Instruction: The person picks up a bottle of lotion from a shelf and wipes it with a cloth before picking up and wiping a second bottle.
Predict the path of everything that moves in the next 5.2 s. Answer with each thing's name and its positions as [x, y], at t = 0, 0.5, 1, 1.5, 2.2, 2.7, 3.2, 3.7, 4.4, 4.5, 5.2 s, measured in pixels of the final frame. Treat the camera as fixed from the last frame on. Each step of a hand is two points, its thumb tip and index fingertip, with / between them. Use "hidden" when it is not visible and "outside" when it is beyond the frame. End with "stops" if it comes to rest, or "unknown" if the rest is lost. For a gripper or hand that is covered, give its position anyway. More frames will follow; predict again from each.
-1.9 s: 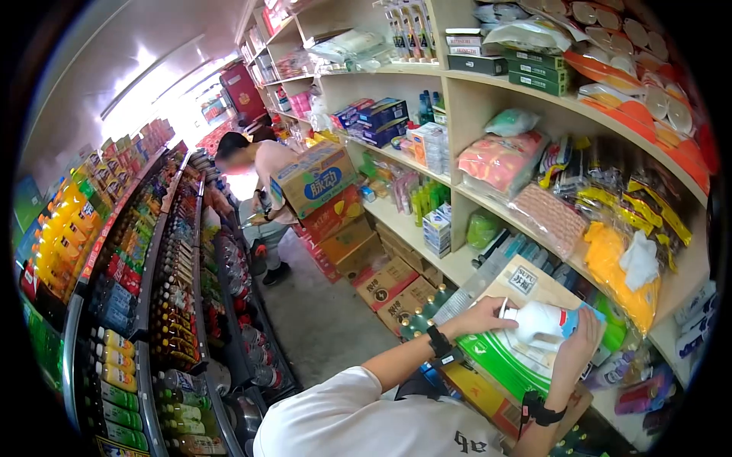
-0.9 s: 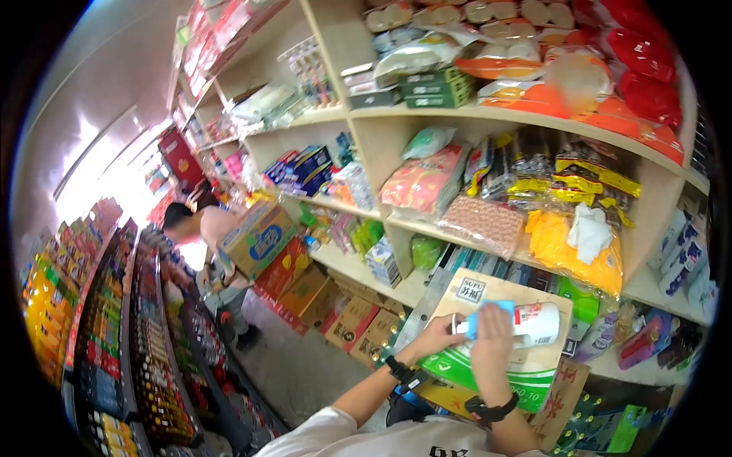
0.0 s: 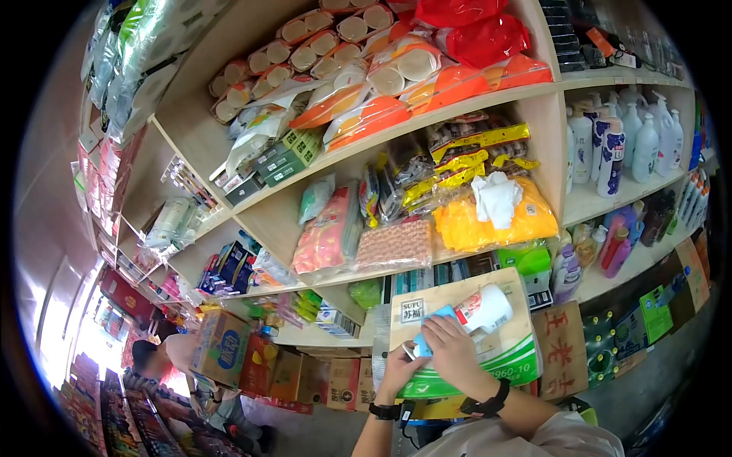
white pump lotion bottle with red label: [467, 319] [463, 321] [452, 330] [456, 330] [456, 328] [455, 325] [455, 325] [458, 325] stops
blue cloth: [435, 331] [452, 313] [473, 303] [484, 303] [484, 302] [487, 299] [487, 297] [489, 299] [498, 299] [500, 300] [500, 306]
right hand: [433, 346]/[428, 330] [452, 328]/[449, 311] [477, 313]/[469, 297] [492, 317]/[482, 298] [491, 316]/[482, 297] [486, 316]/[484, 298] [484, 317]/[482, 298] [485, 319]/[485, 300] [505, 308]/[505, 288] [506, 307]/[505, 289] [507, 308]/[499, 304]

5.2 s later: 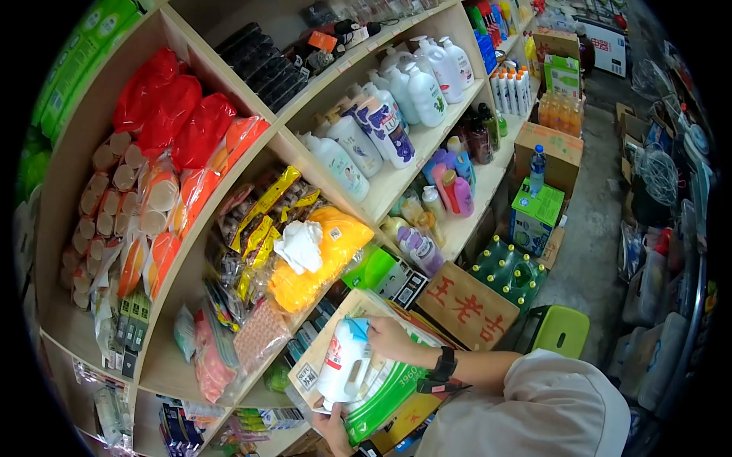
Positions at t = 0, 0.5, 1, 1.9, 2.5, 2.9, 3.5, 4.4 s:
white pump lotion bottle with red label: [344, 362] [344, 361] [343, 363] [344, 360] [338, 364] [332, 363] [334, 373] [333, 375]
blue cloth: [359, 330] [360, 324] [349, 329] [328, 348] [312, 388] [310, 387] [326, 346] [330, 340]
right hand: [365, 328]/[357, 328] [359, 322]/[350, 325] [356, 325]/[343, 322] [333, 373]/[319, 356] [320, 402]/[305, 387] [318, 399]/[305, 385] [340, 349]/[318, 341] [348, 344]/[323, 337]

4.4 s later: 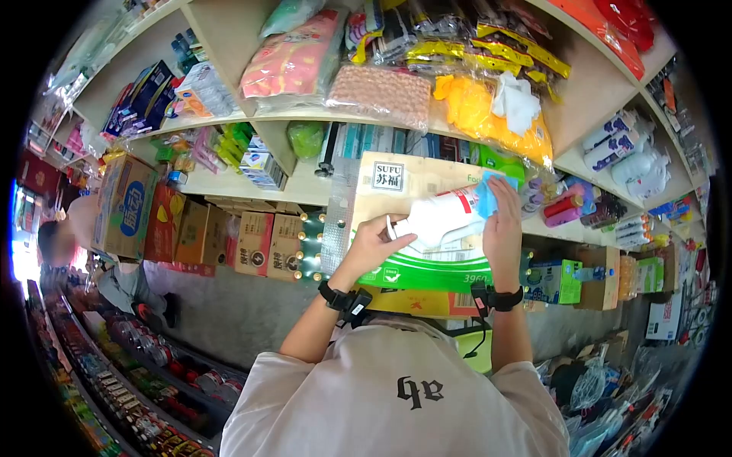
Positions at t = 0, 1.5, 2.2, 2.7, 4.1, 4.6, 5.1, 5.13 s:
blue cloth: [489, 194] [484, 207] [448, 232] [443, 238] [477, 206] [478, 204] stops
left hand: [413, 239]/[408, 220] [399, 223]/[393, 208] [397, 220]/[391, 204] [398, 226]/[392, 208] [399, 223]/[392, 199] [398, 228]/[393, 210] [405, 253]/[398, 245] [405, 256]/[397, 247]
right hand: [496, 214]/[490, 186] [485, 229]/[485, 198] [449, 253]/[447, 234] [442, 247]/[440, 236] [487, 227]/[480, 197] [485, 221]/[479, 191] [485, 217]/[482, 186] [486, 218]/[482, 186]

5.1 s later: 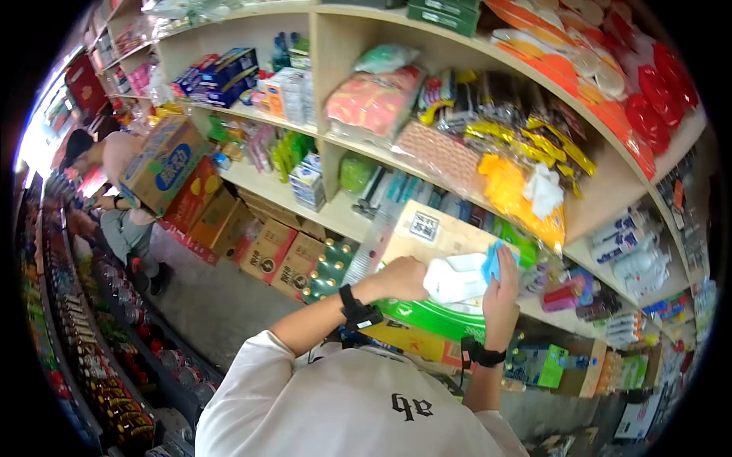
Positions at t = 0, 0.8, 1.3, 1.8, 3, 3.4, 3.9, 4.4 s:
white pump lotion bottle with red label: [460, 278] [459, 271] [467, 262] [462, 267] [462, 271] [469, 265] [469, 261] [465, 253]
blue cloth: [495, 260] [497, 262] [454, 266] [471, 266] [463, 278] [464, 274] [463, 261] [447, 243]
left hand: [422, 294]/[417, 286] [426, 287]/[425, 262] [431, 279]/[424, 269] [431, 284]/[422, 269] [431, 289]/[423, 268] [429, 285]/[423, 267] [422, 273]/[420, 261] [421, 258]/[420, 242]
right hand: [498, 278]/[501, 250] [499, 279]/[501, 252] [455, 292]/[455, 261] [470, 287]/[468, 263] [459, 295]/[459, 274] [462, 292]/[461, 272] [459, 271]/[463, 261] [453, 246]/[456, 239]

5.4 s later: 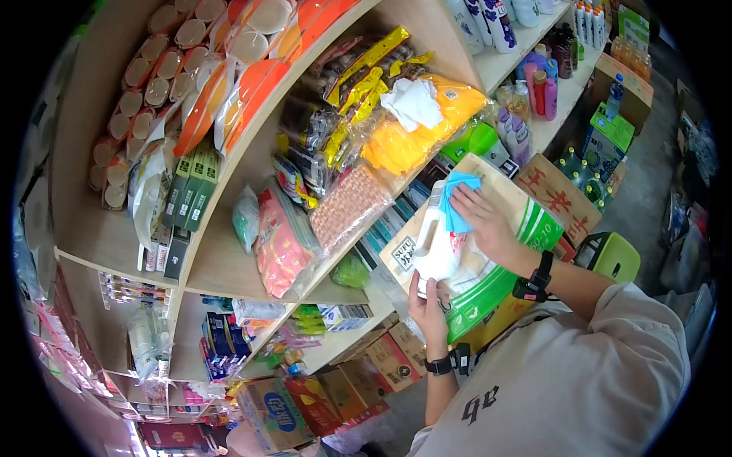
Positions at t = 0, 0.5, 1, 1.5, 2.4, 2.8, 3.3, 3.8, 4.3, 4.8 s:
white pump lotion bottle with red label: [443, 233] [438, 230] [436, 234] [440, 233] [454, 275] [446, 277] [442, 273] [444, 268] stops
blue cloth: [459, 202] [431, 260] [453, 208] [459, 209] [459, 241] [444, 242] [437, 242] [437, 274] [439, 265] [461, 224]
left hand: [431, 281]/[418, 270] [423, 283]/[417, 271] [429, 281]/[420, 274] [436, 280]/[421, 275] [454, 321]/[454, 325] [441, 312]/[419, 301] [453, 303]/[421, 291] stops
right hand: [475, 225]/[451, 203] [456, 272]/[431, 264] [474, 226]/[447, 206] [483, 226]/[454, 206] [487, 245]/[452, 238] [469, 247]/[437, 239] [462, 245]/[429, 241] [467, 271]/[431, 273] [465, 267]/[434, 265] [488, 232]/[456, 217]

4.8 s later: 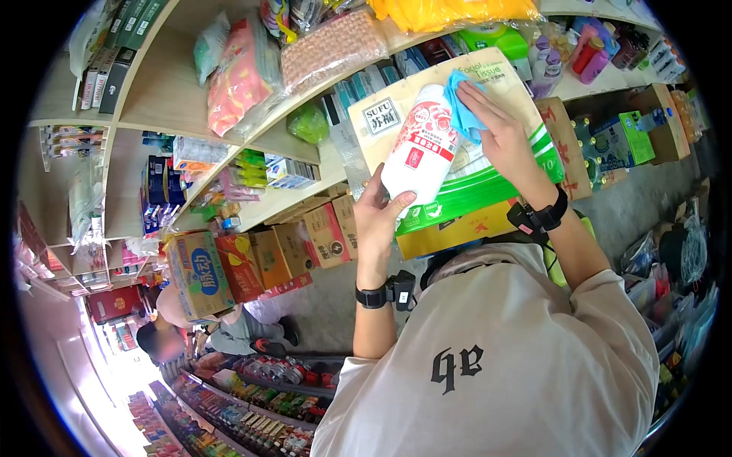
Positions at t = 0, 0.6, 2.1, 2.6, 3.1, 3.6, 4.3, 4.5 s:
white pump lotion bottle with red label: [423, 146] [423, 143] [415, 162] [414, 159] [422, 159] [426, 155] [434, 151] [429, 151]
blue cloth: [463, 106] [448, 155] [415, 117] [417, 117] [429, 118] [433, 115] [435, 113] [429, 109]
left hand: [417, 194]/[387, 164] [412, 192]/[387, 168] [239, 377]/[197, 348] [253, 308]/[181, 255] [353, 255]/[241, 152] [434, 343]/[272, 258] [427, 210]/[390, 174] [404, 215]/[379, 181]
right hand: [490, 130]/[461, 94] [474, 174]/[442, 153] [448, 132]/[404, 115] [445, 132]/[404, 113] [457, 142]/[420, 120] [462, 147]/[427, 119] [444, 162]/[425, 117] [432, 159]/[419, 110]

